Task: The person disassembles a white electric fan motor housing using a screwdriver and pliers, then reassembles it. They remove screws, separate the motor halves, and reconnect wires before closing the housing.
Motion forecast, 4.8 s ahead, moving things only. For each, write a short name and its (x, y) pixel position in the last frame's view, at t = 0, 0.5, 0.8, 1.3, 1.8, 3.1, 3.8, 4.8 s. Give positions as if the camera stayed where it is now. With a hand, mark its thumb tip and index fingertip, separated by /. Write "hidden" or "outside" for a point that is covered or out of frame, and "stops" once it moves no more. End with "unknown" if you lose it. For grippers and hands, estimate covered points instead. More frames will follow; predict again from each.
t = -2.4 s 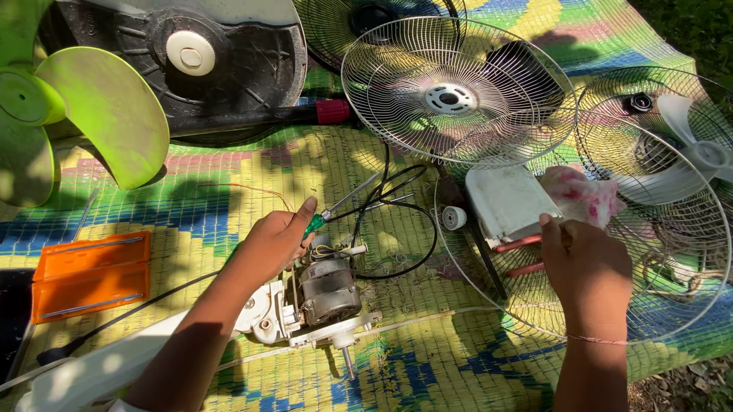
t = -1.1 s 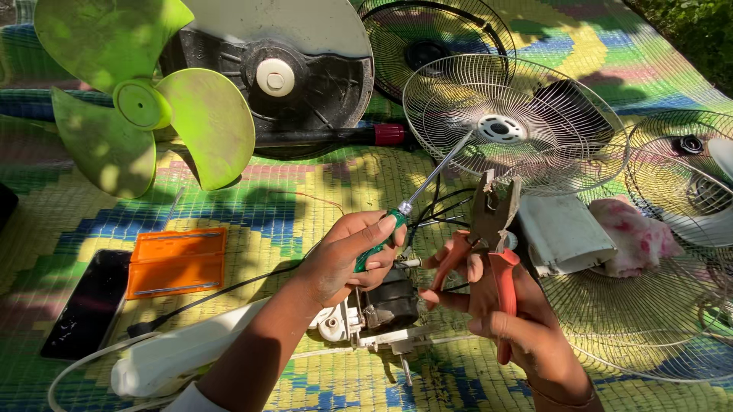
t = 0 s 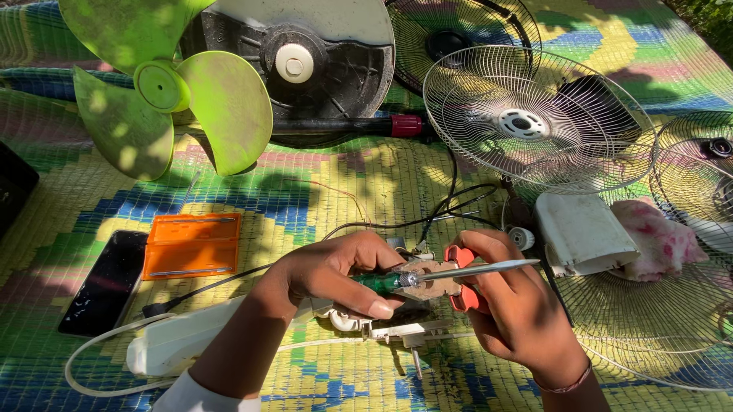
green-handled screwdriver: (401, 279) (404, 232) (398, 204) (409, 234) (373, 191) (345, 205) (382, 222) (389, 234)
red-handled pliers: (452, 280) (445, 252) (434, 232) (421, 227) (460, 251) stops
left hand: (385, 310)/(394, 315) (395, 238)/(397, 226) (395, 221)/(387, 215) (414, 240)/(414, 227) (334, 181)/(352, 180) (339, 199)/(362, 181) (387, 225)/(392, 223) (402, 244)/(405, 230)
right hand: (476, 306)/(464, 261) (455, 276)/(458, 227) (431, 265)/(445, 210) (423, 251)/(425, 202) (472, 234)/(485, 209) (481, 223)/(465, 216) (487, 222)/(488, 218) (499, 210)/(493, 207)

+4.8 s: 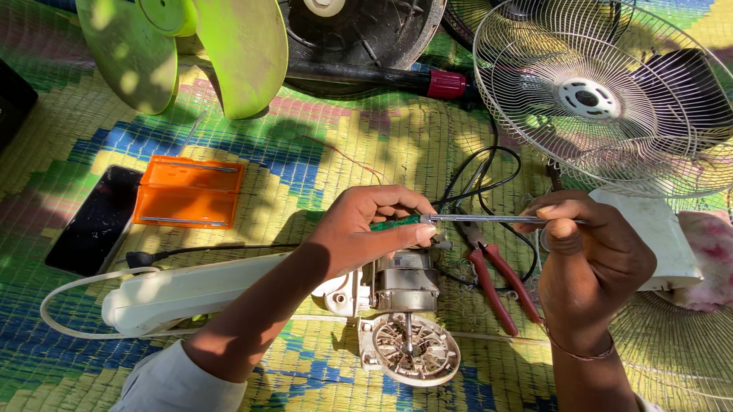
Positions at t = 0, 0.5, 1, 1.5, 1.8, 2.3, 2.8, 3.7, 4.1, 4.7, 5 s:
green-handled screwdriver: (412, 221) (415, 219) (410, 223) (408, 236) (418, 236) (420, 233) (424, 239) (433, 233) (450, 219) (521, 197) (522, 197)
left hand: (425, 235)/(432, 218) (425, 234)/(431, 220) (426, 235)/(429, 217) (423, 249)/(431, 231) (422, 253)/(419, 215) (421, 250)/(418, 212) (427, 256)/(426, 214) (429, 238)/(437, 191) (437, 240)/(413, 160) (401, 362)/(445, 255) (401, 325)/(433, 242)
right hand: (556, 219)/(548, 211) (566, 222)/(549, 213) (542, 216)/(535, 208) (517, 232)/(505, 221) (450, 246)/(451, 226) (444, 241)/(441, 222) (445, 240)/(444, 224) (456, 231)/(443, 221) (482, 208)/(455, 204) (546, 182)/(520, 179) (549, 181)/(521, 178)

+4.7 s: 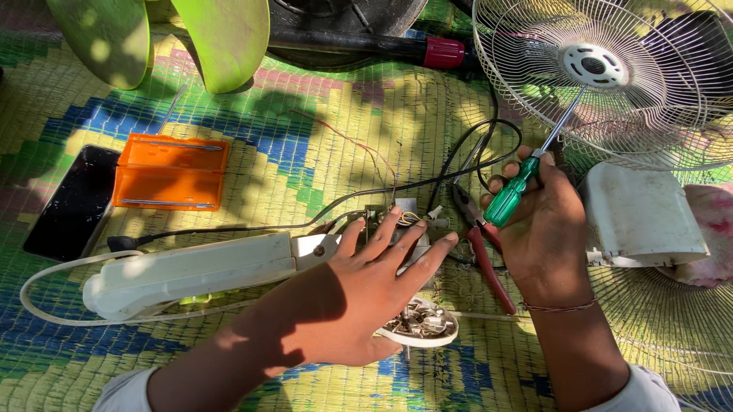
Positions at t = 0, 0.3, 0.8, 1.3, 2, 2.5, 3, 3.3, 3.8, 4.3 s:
green-handled screwdriver: (523, 175) (525, 175) (513, 185) (465, 203) (475, 205) (483, 207) (485, 207) (486, 207) (532, 215) (411, 336)
fan motor with white housing and control column: (407, 280) (407, 271) (407, 261) (394, 222) (402, 217) (404, 218) (402, 221) (401, 218) stops
left hand: (398, 349)/(444, 239) (397, 312)/(431, 225) (387, 279)/(420, 231) (378, 201)/(389, 177) (381, 201)/(381, 175) (377, 197)/(383, 172) (393, 261)/(409, 167) (395, 267)/(417, 174) (390, 260)/(414, 167) (390, 260)/(412, 166)
right hand: (551, 159)/(524, 155) (554, 157)/(525, 154) (502, 177)/(493, 181) (425, 222)/(448, 211) (441, 214)/(456, 207) (443, 213)/(462, 210) (440, 215)/(465, 212) (440, 211)/(465, 210) (473, 237)/(497, 236) (422, 342)/(425, 335)

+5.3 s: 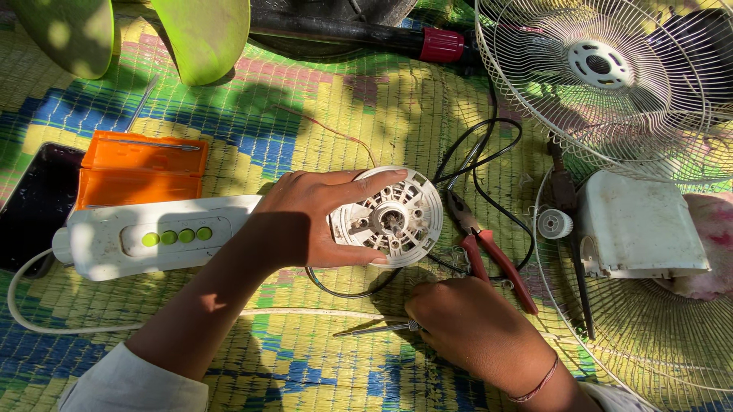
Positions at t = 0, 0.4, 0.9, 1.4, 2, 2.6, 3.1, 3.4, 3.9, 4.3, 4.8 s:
green-handled screwdriver: (410, 326) (492, 258) (463, 229) (517, 206) (583, 166) (493, 197) (479, 197) (470, 195) (464, 179) (501, 189) (495, 174)
left hand: (380, 265)/(404, 170) (381, 261)/(405, 168) (381, 267)/(402, 166) (378, 267)/(400, 168) (386, 258)/(407, 165) (352, 248)/(392, 174) (373, 252)/(391, 181) (370, 252)/(374, 189) (364, 249)/(387, 185) (376, 253)/(366, 198) (379, 249)/(382, 183)
right hand: (427, 326)/(428, 324) (448, 274)/(455, 263) (427, 230)/(445, 216) (504, 229)/(510, 178) (616, 193)/(637, 162) (470, 223)/(482, 153) (465, 216)/(471, 154) (453, 213)/(463, 153) (469, 215)/(456, 156) (454, 213)/(450, 145) (429, 200)/(441, 173)

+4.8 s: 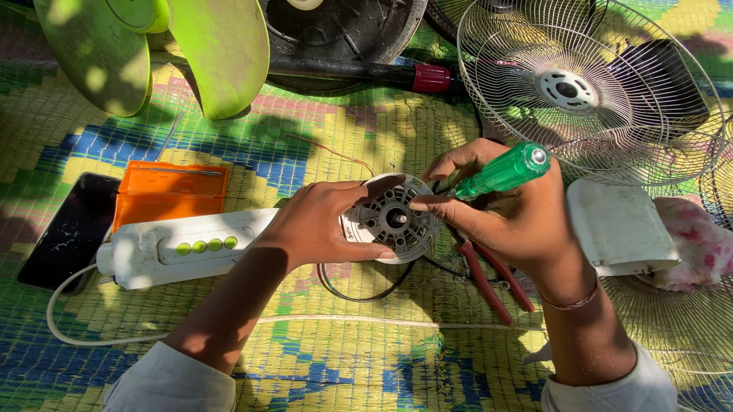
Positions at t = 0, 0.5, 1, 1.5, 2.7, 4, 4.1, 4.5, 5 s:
green-handled screwdriver: (490, 179) (474, 147) (342, 133) (341, 175) (370, 108) (559, 227) (564, 241) (527, 236) (492, 230)
fan motor with white housing and control column: (394, 219) (393, 212) (393, 214) (396, 219) (397, 226) (397, 226) (397, 226) (397, 226) (416, 183)
left hand: (386, 254)/(387, 194) (387, 251)/(398, 180) (385, 266)/(390, 177) (387, 275)/(394, 154) (378, 167)/(391, 143) (434, 167)/(428, 154) (430, 163)/(422, 152) (430, 165)/(421, 151) (490, 111)/(491, 117)
right hand: (433, 204)/(443, 180) (420, 196)/(433, 188) (423, 187)/(427, 180) (429, 199)/(428, 179) (453, 203)/(448, 169) (544, 233)/(527, 211) (531, 243)/(516, 219) (493, 238)/(483, 220) (471, 219)/(470, 194)

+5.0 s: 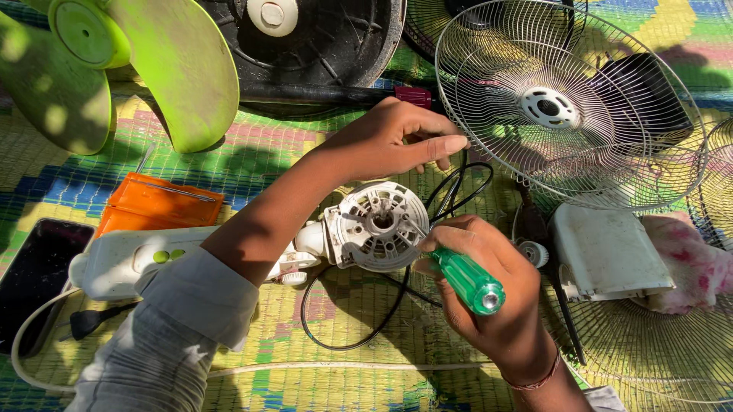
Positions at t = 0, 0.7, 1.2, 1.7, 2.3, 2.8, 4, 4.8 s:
green-handled screwdriver: (460, 275) (425, 215) (452, 176) (460, 230) (469, 245) (471, 312) (418, 293) (523, 264)
fan motor with white housing and control column: (380, 227) (382, 260) (370, 207) (375, 235) (376, 243) (367, 257) (361, 275) (366, 246)
left hand: (455, 147)/(459, 149) (423, 77)/(460, 99) (393, 90)/(476, 103) (405, 198)/(464, 172) (443, 255)/(478, 227) (420, 223)/(488, 190) (325, 283)/(330, 240) (328, 259)/(313, 255)
right hand: (439, 262)/(436, 237) (408, 248)/(424, 239) (419, 212)/(430, 201) (427, 247)/(431, 230) (437, 278)/(439, 252) (434, 321)/(431, 297) (402, 306)/(395, 295) (454, 261)/(454, 246)

